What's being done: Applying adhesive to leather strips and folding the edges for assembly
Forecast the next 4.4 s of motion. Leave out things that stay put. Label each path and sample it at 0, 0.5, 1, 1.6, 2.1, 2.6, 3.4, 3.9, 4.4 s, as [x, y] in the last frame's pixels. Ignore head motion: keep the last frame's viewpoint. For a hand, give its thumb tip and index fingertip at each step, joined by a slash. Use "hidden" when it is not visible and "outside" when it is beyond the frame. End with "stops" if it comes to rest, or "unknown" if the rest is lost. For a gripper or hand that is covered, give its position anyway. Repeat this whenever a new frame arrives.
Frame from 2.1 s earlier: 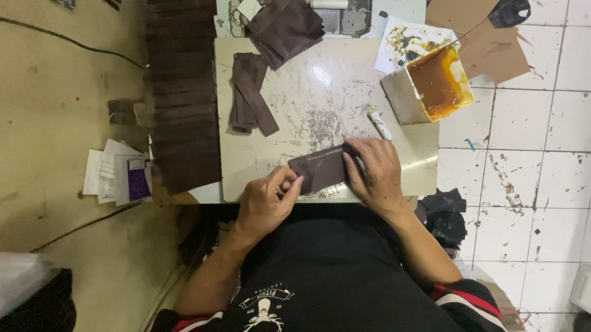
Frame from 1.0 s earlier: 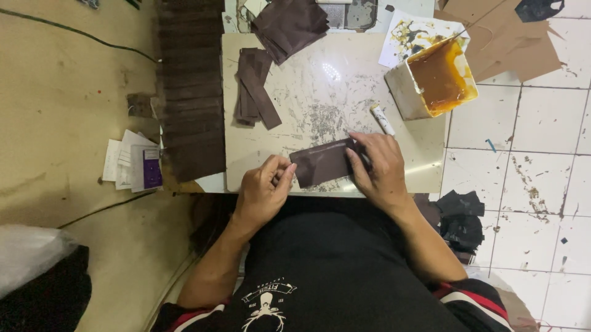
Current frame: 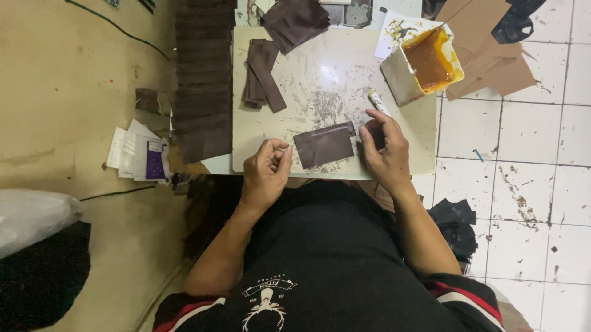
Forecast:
folded brown rectangular leather piece: [325, 146] [325, 146] [325, 146] [324, 145] [327, 145] [315, 123] [315, 115] [317, 119] [318, 123]
white glue applicator stick: [379, 104] [379, 104] [379, 104] [379, 104] [380, 106] [442, 89] [437, 55] [411, 99] [331, 71]
left hand: [287, 150]/[285, 149] [289, 154]/[286, 151] [320, 156]/[322, 144] [312, 159]/[313, 139] [312, 157]/[303, 133] [328, 122]/[337, 96] [321, 96]/[324, 77] [319, 97]/[319, 79] [314, 101]/[314, 86]
right hand: [362, 128]/[368, 109] [361, 127]/[366, 108] [355, 125]/[362, 103] [350, 128]/[358, 103] [376, 118]/[388, 108] [440, 93]/[452, 81] [442, 49]/[442, 37] [413, 87]/[404, 82] [327, 71]/[325, 59]

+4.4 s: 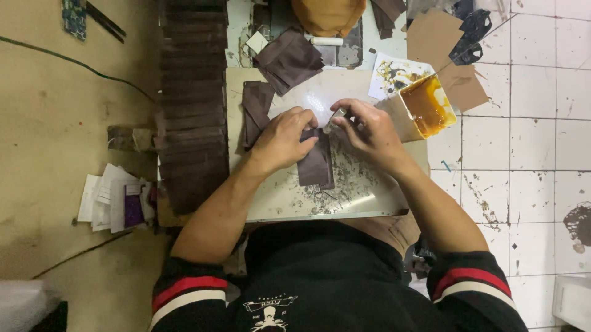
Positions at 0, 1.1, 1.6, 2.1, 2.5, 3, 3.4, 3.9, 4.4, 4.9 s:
folded brown rectangular leather piece: [315, 160] [314, 157] [319, 144] [314, 158] stops
white glue applicator stick: [336, 118] [338, 179] [345, 126] [340, 122] [336, 126] [339, 164] [338, 177] [349, 176] [355, 147] [362, 138]
right hand: [334, 120]/[331, 109] [338, 183]/[336, 171] [342, 127]/[342, 118] [339, 121]/[339, 114] [334, 126]/[333, 117] [336, 166]/[338, 156] [341, 178]/[336, 168] [344, 179]/[342, 168] [361, 150]/[361, 142] [371, 145]/[364, 143]

